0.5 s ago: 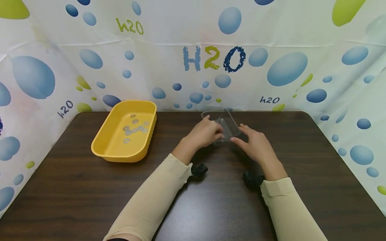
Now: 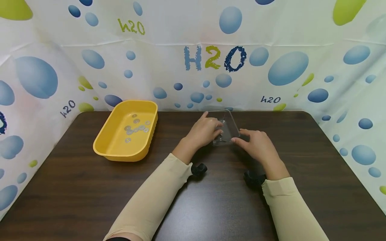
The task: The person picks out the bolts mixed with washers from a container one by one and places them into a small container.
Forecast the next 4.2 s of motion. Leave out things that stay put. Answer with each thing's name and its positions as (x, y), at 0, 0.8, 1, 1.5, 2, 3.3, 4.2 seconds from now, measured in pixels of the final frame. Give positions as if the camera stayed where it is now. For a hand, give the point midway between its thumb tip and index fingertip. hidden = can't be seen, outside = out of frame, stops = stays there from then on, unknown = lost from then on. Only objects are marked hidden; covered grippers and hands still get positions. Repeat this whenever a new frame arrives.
left hand: (218, 129) (193, 121) (171, 116) (127, 119) (138, 129) (147, 133) (140, 145)

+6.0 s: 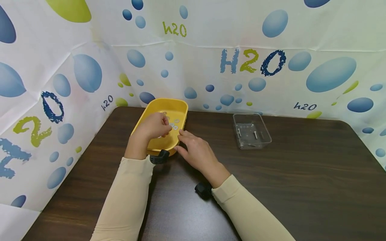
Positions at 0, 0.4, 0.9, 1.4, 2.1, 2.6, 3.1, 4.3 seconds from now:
small silver bolt: hidden (172, 118) (182, 114) (191, 114) (201, 125) (224, 122) (239, 125) hidden
left hand: (164, 129) (167, 120) (177, 115) (186, 118) (198, 127) (219, 123) (233, 126) unknown
right hand: (172, 141) (172, 141) (187, 136) (214, 132) (255, 139) (257, 137) (255, 134) unknown

